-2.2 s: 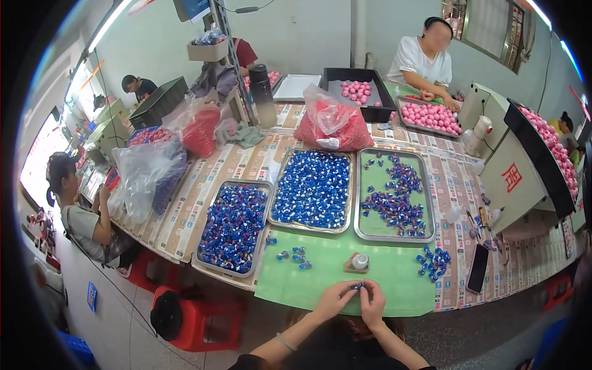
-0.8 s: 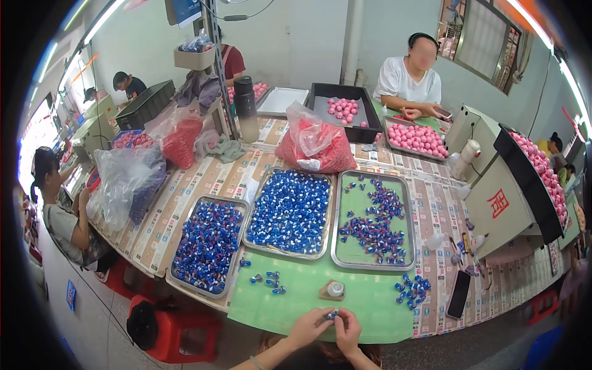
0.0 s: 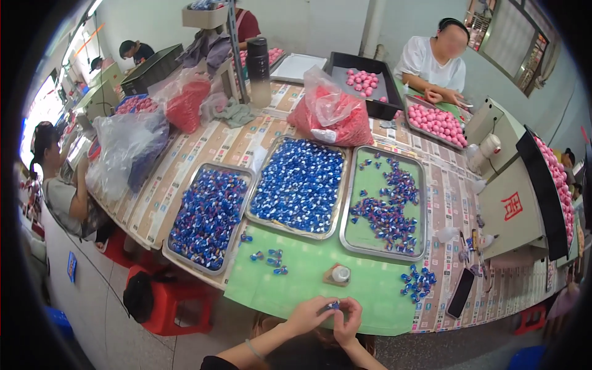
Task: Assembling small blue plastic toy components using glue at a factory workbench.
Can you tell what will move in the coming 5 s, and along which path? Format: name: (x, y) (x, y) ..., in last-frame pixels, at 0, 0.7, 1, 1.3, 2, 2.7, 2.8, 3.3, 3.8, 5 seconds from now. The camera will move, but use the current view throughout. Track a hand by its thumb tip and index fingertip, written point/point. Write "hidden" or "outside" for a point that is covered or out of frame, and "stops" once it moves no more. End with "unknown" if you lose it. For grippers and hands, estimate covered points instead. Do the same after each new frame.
assembled blue plastic toy: (333, 305) (285, 267) (271, 255) stops
pile of blue and red toy parts: (390, 211) (390, 211) (390, 211) (390, 211) (389, 211) (383, 218) (383, 218) (383, 221) (389, 226) (386, 224)
left hand: (333, 310)/(337, 297) (282, 275)/(279, 265) (273, 262)/(269, 251) (276, 266)/(273, 255) (300, 297)/(303, 293) (314, 310)/(320, 303) (316, 309)/(322, 303) (315, 311)/(323, 303) (316, 307)/(322, 301) (295, 285)/(301, 278)
right hand: (336, 311)/(346, 300) (336, 309)/(343, 301) (336, 311)/(344, 302) (339, 311)/(344, 305) (398, 174)/(407, 162) (386, 174)/(392, 167) (389, 160)/(395, 157) (361, 187)/(362, 187) (407, 187)/(415, 193) (368, 218)/(365, 209)

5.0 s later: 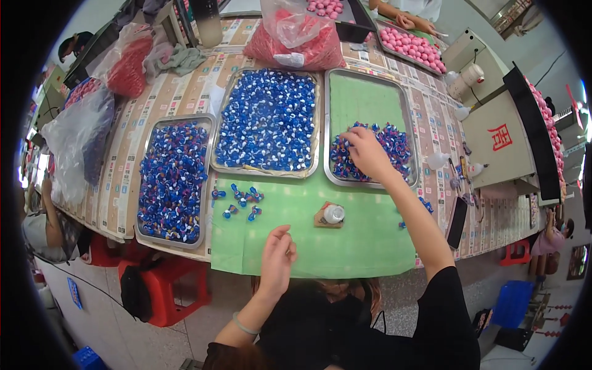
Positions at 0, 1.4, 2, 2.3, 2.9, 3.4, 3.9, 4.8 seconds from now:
blue and white toy part: hidden (310, 231) (314, 230) (320, 230) (331, 242) (337, 241) (285, 222) (264, 219)
blue and red toy part: hidden (362, 212) (346, 210) (350, 217) (342, 240) (345, 244) (291, 220) (272, 217)
left hand: (285, 238)/(289, 228) (304, 231)/(310, 220) (311, 232)/(317, 223) (319, 232)/(323, 223) (329, 245)/(331, 236) (334, 244)/(340, 235) (291, 229)/(288, 222) (290, 123)/(283, 121)
right hand: (352, 146)/(347, 136) (365, 216)/(361, 205) (351, 213)/(347, 205) (352, 222)/(350, 211) (344, 245)/(343, 236) (342, 251)/(350, 234) (355, 248)/(369, 226) (365, 167)/(364, 161)

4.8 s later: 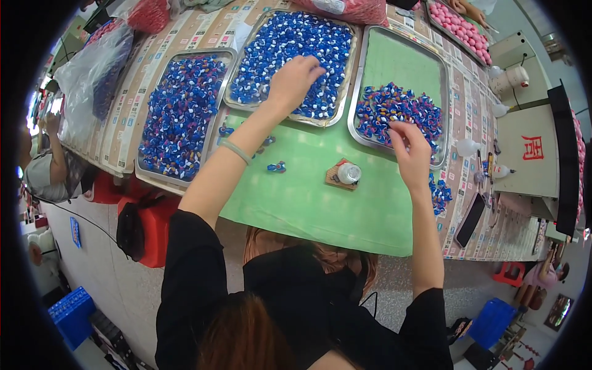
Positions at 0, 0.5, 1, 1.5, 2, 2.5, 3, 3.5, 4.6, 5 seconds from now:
handful of blue and white toy parts: hidden (289, 65) (295, 60) (301, 66) (312, 197) (309, 206) (316, 207) (319, 209) (314, 205) (276, 201)
blue and red toy part: hidden hidden (410, 122) (404, 151) (384, 183) (363, 174) (370, 173) (351, 196) (346, 211) (315, 189)
left hand: (321, 71)/(313, 69) (273, 59)/(286, 52) (286, 49)/(294, 48) (300, 47)/(313, 46) (317, 174)/(324, 173) (317, 186)/(328, 182) (327, 189)/(334, 184) (335, 200)/(339, 195) (327, 208)/(330, 202) (287, 176)/(295, 171)
right hand: (394, 135)/(395, 128) (380, 107)/(381, 100) (418, 124)/(415, 115) (413, 156)/(411, 145) (387, 189)/(385, 175) (370, 178)/(367, 168) (374, 179)/(372, 168) (355, 203)/(354, 190) (357, 213)/(373, 186) (377, 134)/(378, 126)

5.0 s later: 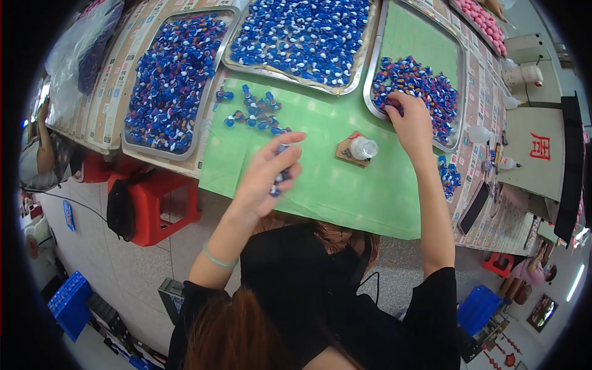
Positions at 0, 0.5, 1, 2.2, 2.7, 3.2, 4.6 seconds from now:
handful of blue and white toy parts: (280, 176) (314, 188) (314, 190) (325, 194) (331, 196) (283, 175) (316, 187)
blue and red toy part: (327, 163) (287, 133) (287, 133) (287, 133) (287, 133) hidden hidden
blue and red toy part: hidden (417, 114) (379, 149) (363, 190) (366, 192) (286, 131) (286, 131)
blue and red toy part: hidden hidden hidden hidden hidden (383, 98) (379, 149)
left hand: (294, 147)/(303, 142) (326, 158)/(341, 156) (329, 165)/(340, 162) (352, 194)/(352, 182) (348, 187)/(357, 182) (292, 140)/(309, 142) (327, 158)/(342, 154)
right hand: (393, 108)/(395, 100) (418, 121)/(416, 112) (385, 156)/(385, 143) (364, 197)/(365, 184) (361, 201)/(390, 165) (383, 101)/(386, 95) (383, 155)/(382, 145)

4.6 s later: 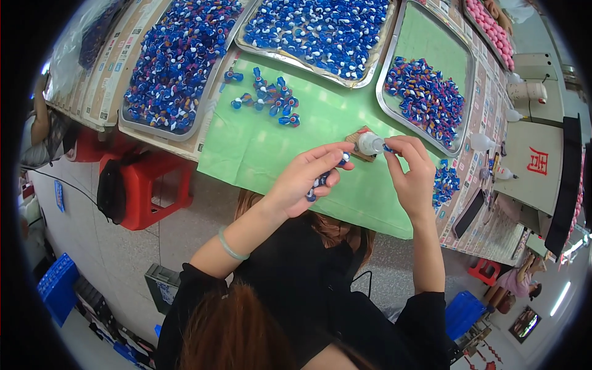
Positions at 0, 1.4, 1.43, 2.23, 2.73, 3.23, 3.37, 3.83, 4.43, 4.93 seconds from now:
handful of blue and white toy parts: (321, 179) (276, 135) (273, 132) (315, 183) (310, 182) (318, 185) (322, 188) (325, 174) (325, 173) (286, 160)
blue and red toy part: (388, 147) (303, 121) (302, 118) (301, 118) (301, 118) (301, 118) (301, 118) (301, 118) (301, 118) hidden
blue and red toy part: hidden hidden hidden (403, 146) (387, 147) (390, 161) (379, 167) (368, 174) (372, 176) (306, 110)
left hand: (335, 150)/(349, 148) (295, 126)/(293, 112) (294, 126)/(293, 112) (334, 140)/(351, 152) (330, 145)/(345, 148) (342, 149)/(355, 152) (345, 157)/(356, 155) (353, 177)/(358, 169) (350, 170)/(358, 166) (288, 118)/(306, 119)
right hand: (391, 153)/(391, 143) (413, 129)/(418, 120) (413, 122)/(418, 114) (404, 152)/(404, 137) (391, 156)/(391, 143) (389, 168)/(389, 153) (380, 173)/(379, 157) (368, 180)/(370, 168) (372, 184)/(393, 160) (408, 111)/(410, 104)

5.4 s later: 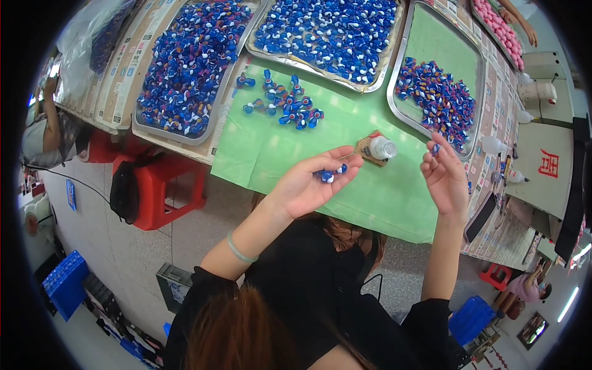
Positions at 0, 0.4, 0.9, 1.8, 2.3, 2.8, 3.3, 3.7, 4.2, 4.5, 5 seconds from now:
handful of blue and white toy parts: (328, 174) (337, 173) (344, 186) (338, 179) (287, 141) (330, 161) (351, 163) (352, 155) (346, 167) (340, 178) (350, 179)
blue and red toy part: (435, 150) (405, 154) (401, 154) (381, 185) (317, 128) stops
blue and red toy part: hidden hidden hidden hidden hidden (444, 117) (413, 157) (400, 154) (387, 166) (381, 176) (383, 185)
left hand: (338, 155)/(351, 148) (345, 154)/(361, 153) (359, 166)/(369, 161) (366, 182)/(374, 175) (306, 132)/(305, 123) (330, 140)/(350, 136) (345, 154)/(357, 151) (344, 155)/(357, 147) (363, 166)/(372, 160) (368, 180)/(373, 171) (370, 181)/(383, 171)
right hand: (444, 151)/(435, 135) (407, 162)/(410, 148) (400, 163)/(403, 148) (375, 194)/(387, 174) (431, 135)/(435, 127) (445, 121)/(445, 111) (413, 164)/(413, 147) (402, 160)/(403, 150) (391, 172)/(389, 160) (383, 184)/(384, 172) (374, 195)/(401, 163)

